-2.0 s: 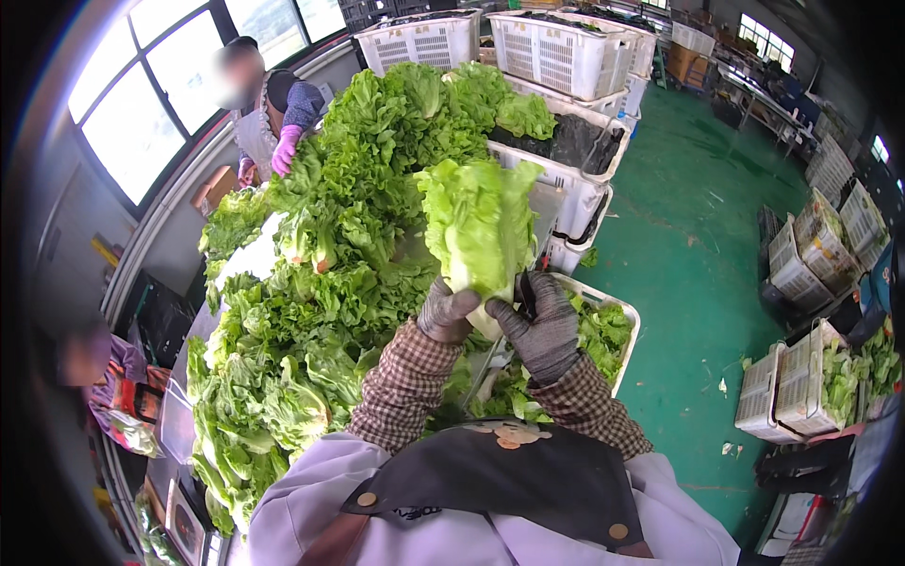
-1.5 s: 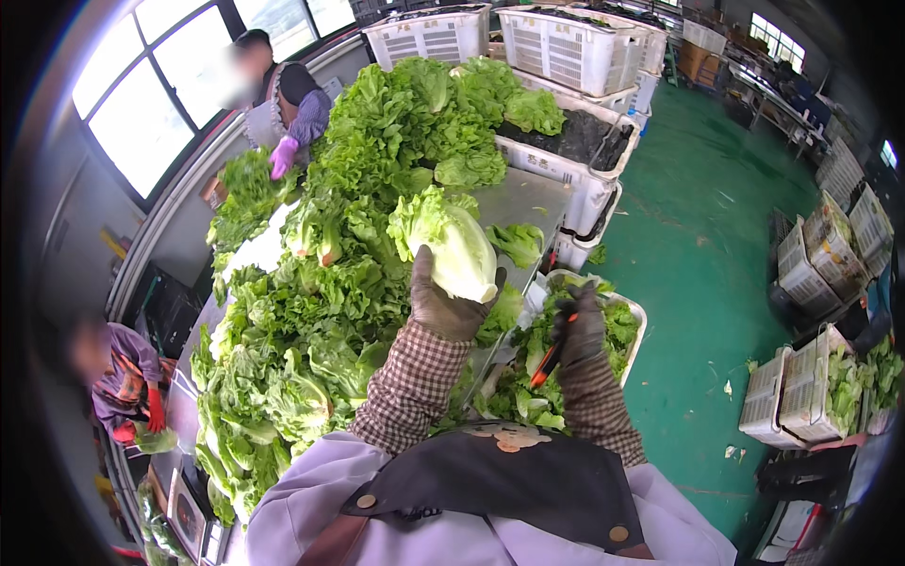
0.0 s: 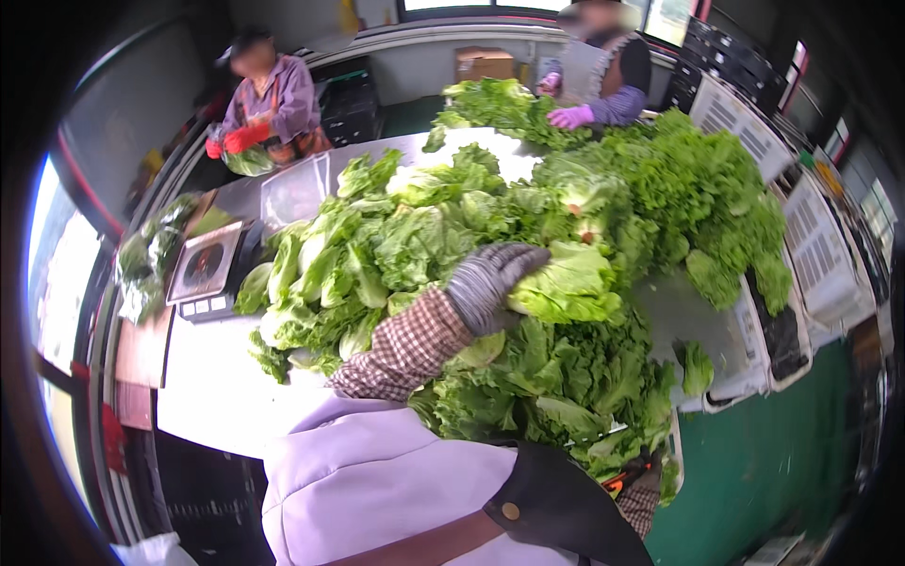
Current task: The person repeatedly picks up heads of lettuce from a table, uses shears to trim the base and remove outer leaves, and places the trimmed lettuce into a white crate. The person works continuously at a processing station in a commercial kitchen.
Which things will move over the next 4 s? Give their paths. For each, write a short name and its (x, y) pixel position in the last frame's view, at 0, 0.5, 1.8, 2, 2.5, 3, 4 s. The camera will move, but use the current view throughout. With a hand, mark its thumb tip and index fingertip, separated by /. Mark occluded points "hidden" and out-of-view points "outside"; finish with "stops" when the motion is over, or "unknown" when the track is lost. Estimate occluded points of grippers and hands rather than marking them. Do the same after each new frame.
black and orange cutting tool: (622, 481) (622, 484) (691, 401) (686, 408) (697, 409) (693, 456) (716, 451)
head of green lettuce: (563, 284) (361, 168) hidden hidden hidden hidden hidden
head of green lettuce: hidden hidden (616, 285) (675, 369) (683, 393) (686, 418) (684, 376)
left hand: (520, 307)/(542, 245) (333, 205)/(330, 167) (611, 316)/(632, 241) (654, 392)/(705, 344) (666, 402)/(708, 377) (686, 440)/(715, 403) (687, 336)/(693, 353)
right hand: (660, 448)/(646, 444) (635, 459)/(622, 460) (675, 407)/(690, 382) (671, 413)/(716, 366) (690, 423)/(703, 396) (692, 446)/(692, 442) (700, 440)/(712, 424)

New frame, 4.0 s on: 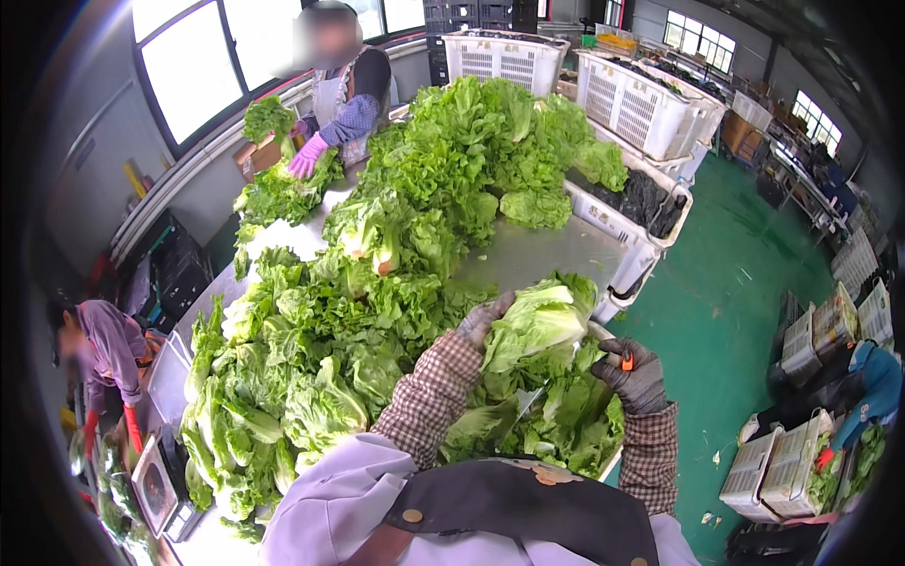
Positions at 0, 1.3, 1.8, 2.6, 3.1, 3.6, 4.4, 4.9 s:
black and orange cutting tool: (626, 361) (576, 333) (622, 346) (611, 379) (601, 404) (576, 465) hidden hidden
head of green lettuce: (537, 325) (523, 285) (496, 283) (538, 302) (575, 335) (561, 402) hidden hidden
left hand: (508, 294)/(536, 298) (551, 332)/(534, 294) (481, 279)/(517, 279) (547, 303)/(562, 300) (549, 366)/(555, 365) (546, 422)/(542, 426) (372, 299)/(355, 267) (311, 333)/(323, 284)
right hand: (598, 367)/(605, 341) (550, 332)/(560, 316) (603, 350)/(637, 342) (585, 352)/(596, 332) (605, 369)/(606, 362) (587, 433)/(579, 433) (608, 436)/(604, 441) (567, 425)/(565, 431)

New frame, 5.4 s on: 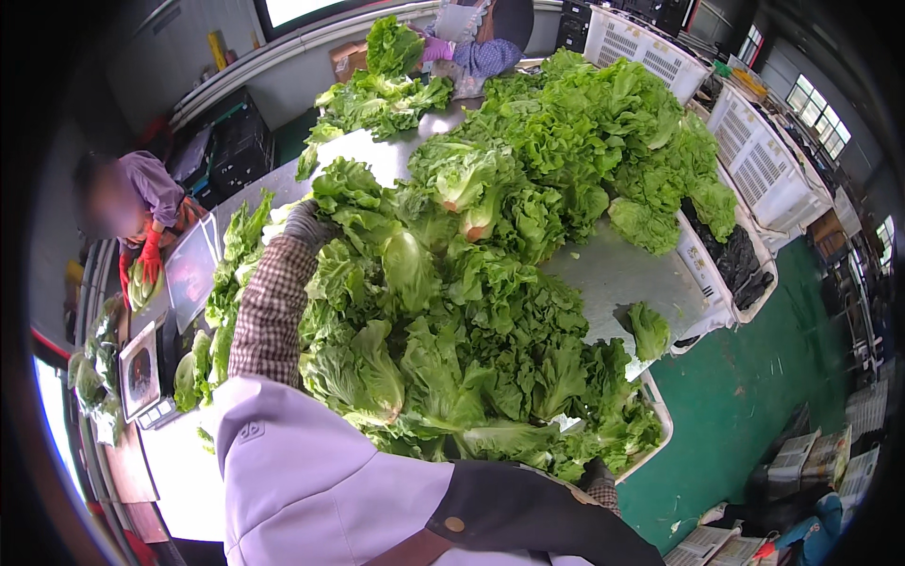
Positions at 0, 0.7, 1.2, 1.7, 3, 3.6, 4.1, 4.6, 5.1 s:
black and orange cutting tool: hidden hidden (639, 441) (718, 427) (691, 447) (676, 466) (686, 456) (651, 456) (640, 462)
head of green lettuce: (403, 258) (468, 261) (659, 335) (677, 318) (679, 350) (696, 369) (680, 350) (676, 343) (657, 344)
left hand: (343, 216)/(341, 198) (465, 170)/(487, 171) (617, 303)/(603, 325) (681, 329)/(707, 347) (699, 431)/(707, 387) (671, 412)/(664, 390) (704, 425)/(704, 396) (696, 422)/(683, 376) (686, 408)/(681, 376)
right hand: (597, 454)/(593, 459) (598, 417)/(593, 411) (680, 418)/(673, 394) (707, 415)/(751, 408) (685, 437)/(706, 429) (716, 449)/(709, 439) (698, 440)/(701, 430) (693, 439)/(684, 430) (693, 436)/(691, 431)

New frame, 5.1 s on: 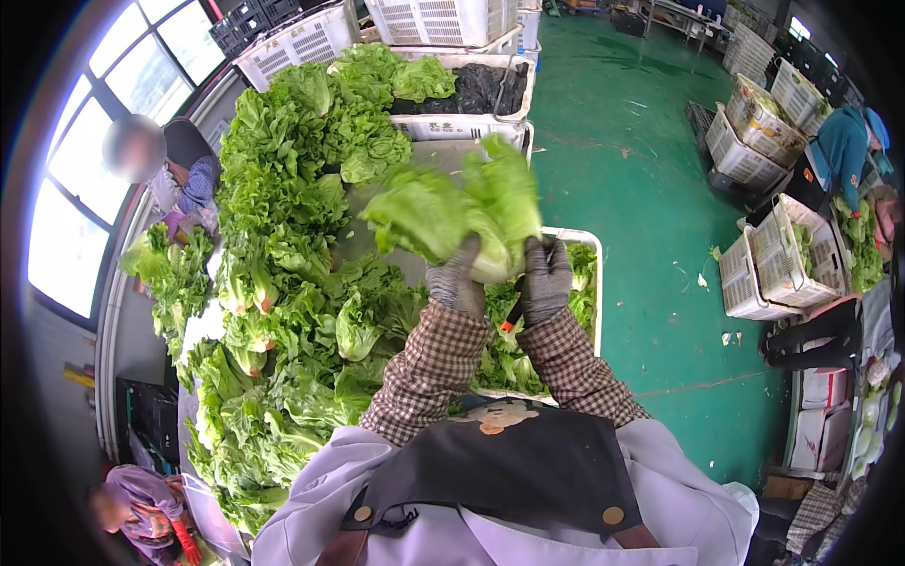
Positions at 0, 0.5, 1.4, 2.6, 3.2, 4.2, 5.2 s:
black and orange cutting tool: (518, 304) (546, 298) (556, 303) (529, 262) (516, 320) (487, 254) hidden
head of green lettuce: (438, 219) (452, 213) (430, 222) (426, 222) (429, 221) (431, 238) (174, 364)
left hand: (473, 237)/(454, 221) (453, 231)/(481, 198) (450, 254)/(470, 216) (474, 244)/(456, 218) (444, 256)/(468, 205) (412, 239)/(449, 231) (197, 374)/(183, 369)
right hand: (531, 239)/(531, 237) (546, 233)/(528, 239) (555, 235)/(559, 235) (497, 263)/(517, 234) (516, 259)/(492, 274) (487, 265)/(490, 231) (536, 304)/(538, 309)

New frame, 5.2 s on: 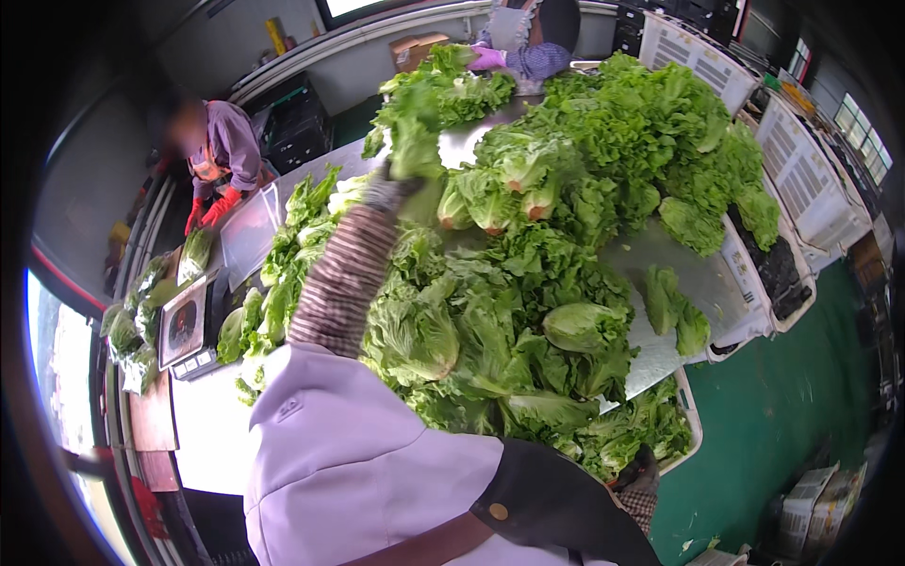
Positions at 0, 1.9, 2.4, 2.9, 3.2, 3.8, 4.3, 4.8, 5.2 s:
black and orange cutting tool: hidden (678, 422) (691, 425) (694, 451) (714, 462) (721, 455) (700, 455) (713, 453) (722, 445)
head of green lettuce: (416, 334) (655, 386) (657, 393) (655, 403) (649, 425) (637, 413) (708, 380) (703, 349) (706, 354)
left hand: (426, 176)/(413, 154) (664, 413)/(721, 369) (670, 428)/(734, 370) (712, 426)/(717, 391) (713, 426)/(708, 416) (702, 391)/(698, 408) (688, 406)/(699, 373) (722, 393)/(717, 384) (716, 376)/(725, 376)
right hand: (652, 445)/(648, 450) (667, 431)/(706, 407) (681, 432)/(702, 407) (683, 441)/(695, 429) (699, 455)/(700, 446) (707, 448)/(732, 427) (728, 444)/(720, 439) (722, 430)/(726, 430) (717, 430)/(715, 432)

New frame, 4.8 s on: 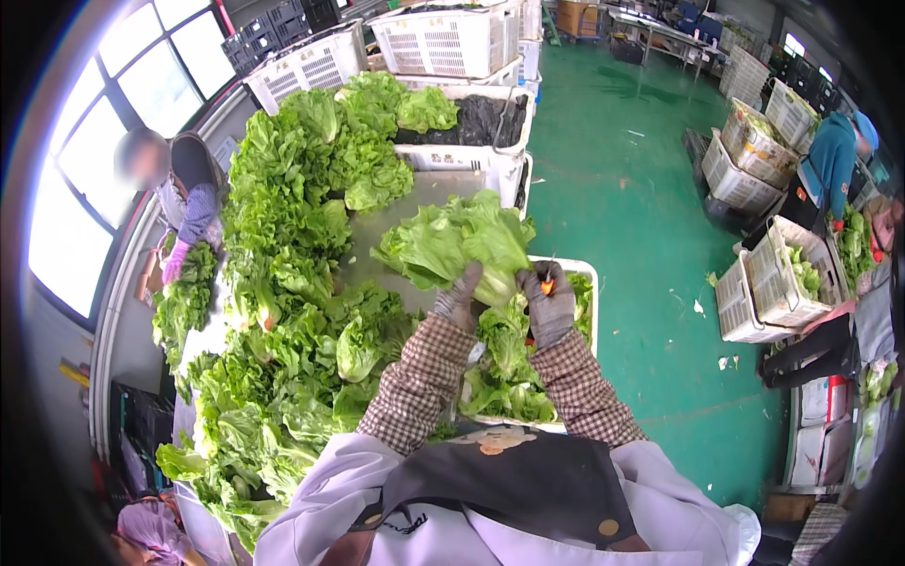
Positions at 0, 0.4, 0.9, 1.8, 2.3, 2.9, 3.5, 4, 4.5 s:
black and orange cutting tool: (544, 290) (560, 270) (526, 316) (537, 308) (527, 342) (531, 329) (535, 315) (516, 290) (532, 290)
head of green lettuce: (460, 246) (460, 249) (473, 246) (458, 262) (441, 249) (452, 252) (498, 244) (461, 258) (477, 256)
left hand: (474, 263)/(483, 255) (445, 266)/(476, 246) (455, 266)/(483, 245) (461, 269)/(481, 260) (447, 254)/(465, 243) (443, 262)/(474, 246) (464, 280)/(498, 261) (470, 285)/(474, 267) (492, 295)/(471, 260)
right hand: (524, 272)/(531, 266) (535, 271)/(546, 269) (513, 275)/(516, 266) (540, 269)/(543, 269) (542, 270)/(525, 271) (508, 293)/(512, 273) (523, 283)/(519, 283) (496, 294)/(518, 271) (509, 280)/(521, 266)

